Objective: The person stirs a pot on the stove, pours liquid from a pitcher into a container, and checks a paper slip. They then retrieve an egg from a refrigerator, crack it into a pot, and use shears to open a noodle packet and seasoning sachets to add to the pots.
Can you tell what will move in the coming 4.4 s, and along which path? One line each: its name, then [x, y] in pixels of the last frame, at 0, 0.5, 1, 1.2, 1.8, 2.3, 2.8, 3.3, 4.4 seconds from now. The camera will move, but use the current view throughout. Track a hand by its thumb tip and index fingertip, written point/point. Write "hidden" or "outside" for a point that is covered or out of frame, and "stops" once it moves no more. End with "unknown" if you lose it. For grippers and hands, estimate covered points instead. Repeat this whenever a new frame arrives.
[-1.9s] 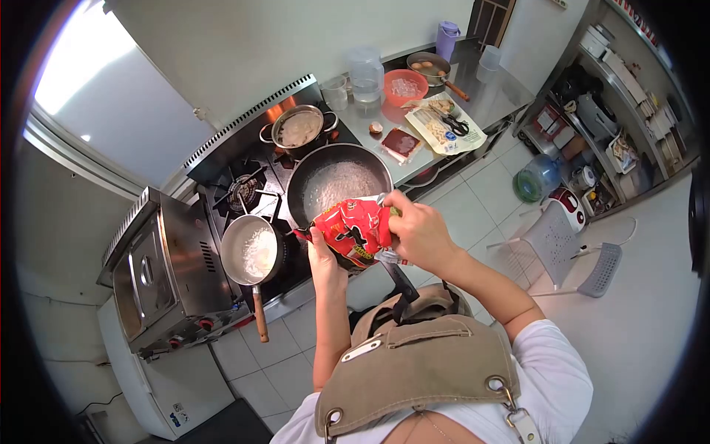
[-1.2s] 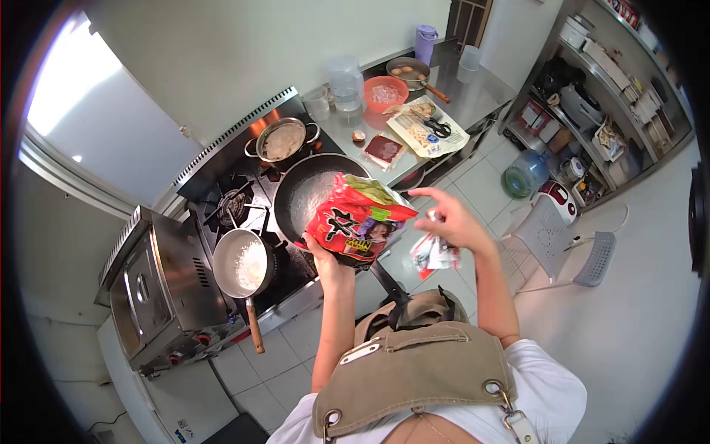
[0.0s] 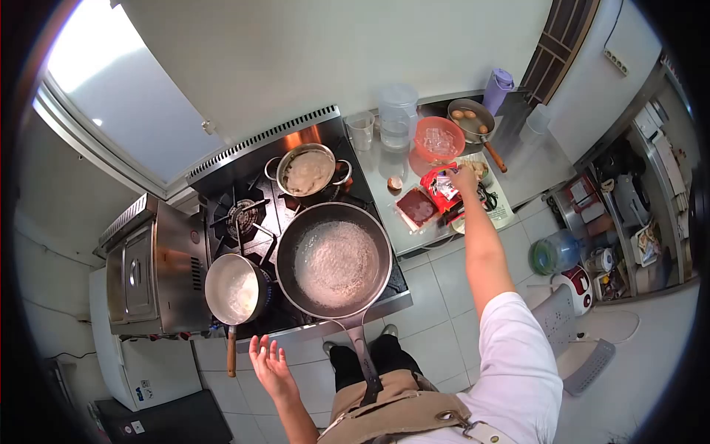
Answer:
red and white seasoning sachet: [447, 189] [380, 302] [315, 317] [309, 327] [314, 319] [295, 359] [229, 357] [227, 367] [196, 346]
silver printed seasoning sachet: [445, 182] [373, 295] [290, 321] [284, 323] [287, 328] [220, 338] [184, 333] [202, 336] [206, 356]
black-handled kitchen shears: [480, 192] [480, 192] [480, 192] [479, 189] [484, 252] [254, 346] [191, 353] [207, 361] [184, 367]
left hand: [261, 349]/[253, 336] [390, 311]/[371, 286] [291, 324]/[286, 312] [282, 327]/[277, 313] [285, 332]/[278, 312] [220, 344]/[212, 322] [187, 338]/[185, 329] [208, 353]/[210, 338] [198, 348]/[199, 337]
right hand: [445, 171]/[457, 172] [391, 267]/[390, 273] [486, 196]/[488, 187] [484, 199]/[490, 192] [473, 256]/[485, 245] [283, 358]/[286, 335] [229, 358]/[233, 347] [234, 366]/[240, 357] [207, 358]/[213, 350]

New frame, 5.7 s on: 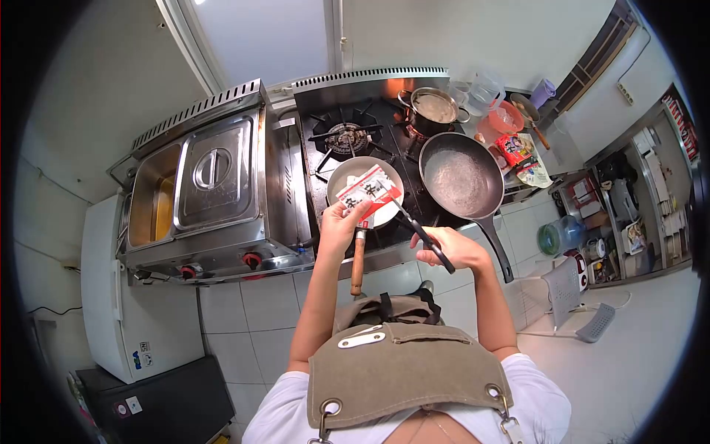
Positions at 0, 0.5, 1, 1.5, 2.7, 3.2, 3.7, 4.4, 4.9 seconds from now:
red and white seasoning sachet: [369, 190] [373, 193] [382, 206] [374, 200] [346, 168] [356, 165] [353, 161] [335, 164] [328, 169]
silver printed seasoning sachet: [365, 220] [372, 222] [377, 231] [374, 228] [415, 198] [425, 205] [429, 213] [436, 225] [456, 251]
black-handled kitchen shears: [417, 228] [419, 227] [421, 229] [423, 233] [435, 171] [448, 179] [452, 191] [462, 202] [483, 228]
left hand: [365, 201]/[368, 197] [373, 205]/[377, 203] [380, 213]/[384, 211] [371, 209]/[377, 207] [348, 185]/[338, 179] [349, 178]/[344, 169] [343, 173]/[342, 166] [335, 173]/[326, 173] [331, 180]/[323, 179]
right hand: [414, 258]/[421, 251] [415, 255]/[427, 254] [418, 259]/[428, 256] [421, 264]/[428, 252] [413, 197]/[425, 189] [424, 204]/[435, 197] [429, 213]/[438, 206] [436, 225]/[447, 220] [453, 251]/[470, 246]

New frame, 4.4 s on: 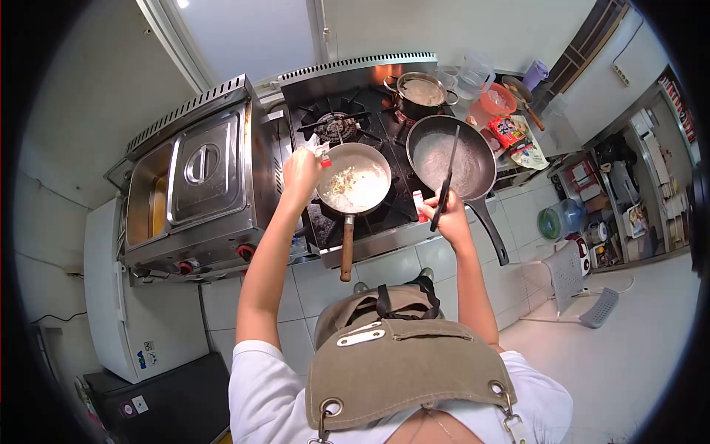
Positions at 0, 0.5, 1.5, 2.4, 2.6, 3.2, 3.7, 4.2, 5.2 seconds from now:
red and white seasoning sachet: [318, 151] [312, 156] [464, 184] hidden hidden hidden hidden hidden hidden
silver printed seasoning sachet: [422, 206] [443, 232] [453, 181] [422, 196] [413, 210] [428, 170] [372, 170] [349, 168] [335, 162]
black-handled kitchen shears: [447, 182] [470, 208] [520, 190] [509, 126] [501, 119] [502, 160] [433, 175] [403, 175] [401, 158]
left hand: [319, 160]/[310, 161] [315, 167]/[308, 166] [470, 197]/[467, 185] [430, 205]/[418, 192] [421, 217]/[409, 206] [431, 168]/[421, 161] [376, 168]/[377, 166] [357, 164]/[358, 164] [341, 162]/[343, 162]
right hand: [421, 206]/[433, 201] [440, 232]/[458, 226] [483, 193]/[498, 194] [503, 138]/[509, 134] [493, 133]/[502, 129] [510, 166]/[493, 164] [456, 206]/[444, 185] [418, 201]/[409, 194] [406, 182]/[413, 181]

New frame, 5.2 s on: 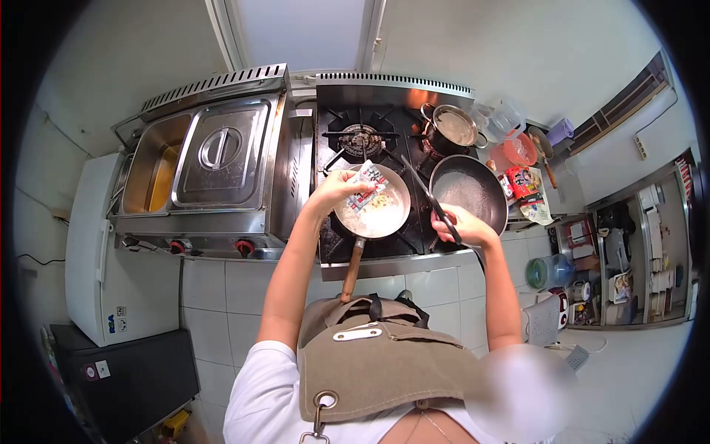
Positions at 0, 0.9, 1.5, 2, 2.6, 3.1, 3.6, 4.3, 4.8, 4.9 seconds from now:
silver printed seasoning sachet: [365, 186] [346, 197] [361, 182] [362, 184] [362, 187] [365, 188] [364, 189] [360, 187] [362, 190] [362, 192]
black-handled kitchen shears: [432, 200] [367, 128] [391, 149] [408, 155] [418, 165] [420, 170] stops
left hand: [372, 189]/[372, 188] [354, 202]/[345, 195] [352, 184]/[359, 178] [359, 183]/[363, 182] [357, 188]/[361, 180] [362, 193]/[362, 188] stops
right hand: [431, 225]/[437, 225] [388, 150]/[385, 137] [396, 175]/[405, 167] [402, 182]/[414, 176] [406, 192]/[420, 187] [407, 198]/[422, 193] stops

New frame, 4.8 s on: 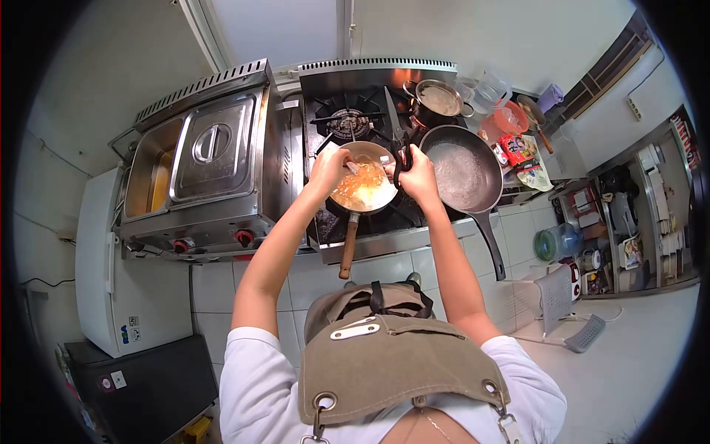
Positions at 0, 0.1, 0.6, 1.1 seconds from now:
black-handled kitchen shears: [398, 137] [398, 137] [459, 161] [480, 183]
right hand: [390, 167]/[403, 159] [390, 166]/[403, 159] [424, 167]/[439, 165] [443, 186]/[457, 184]

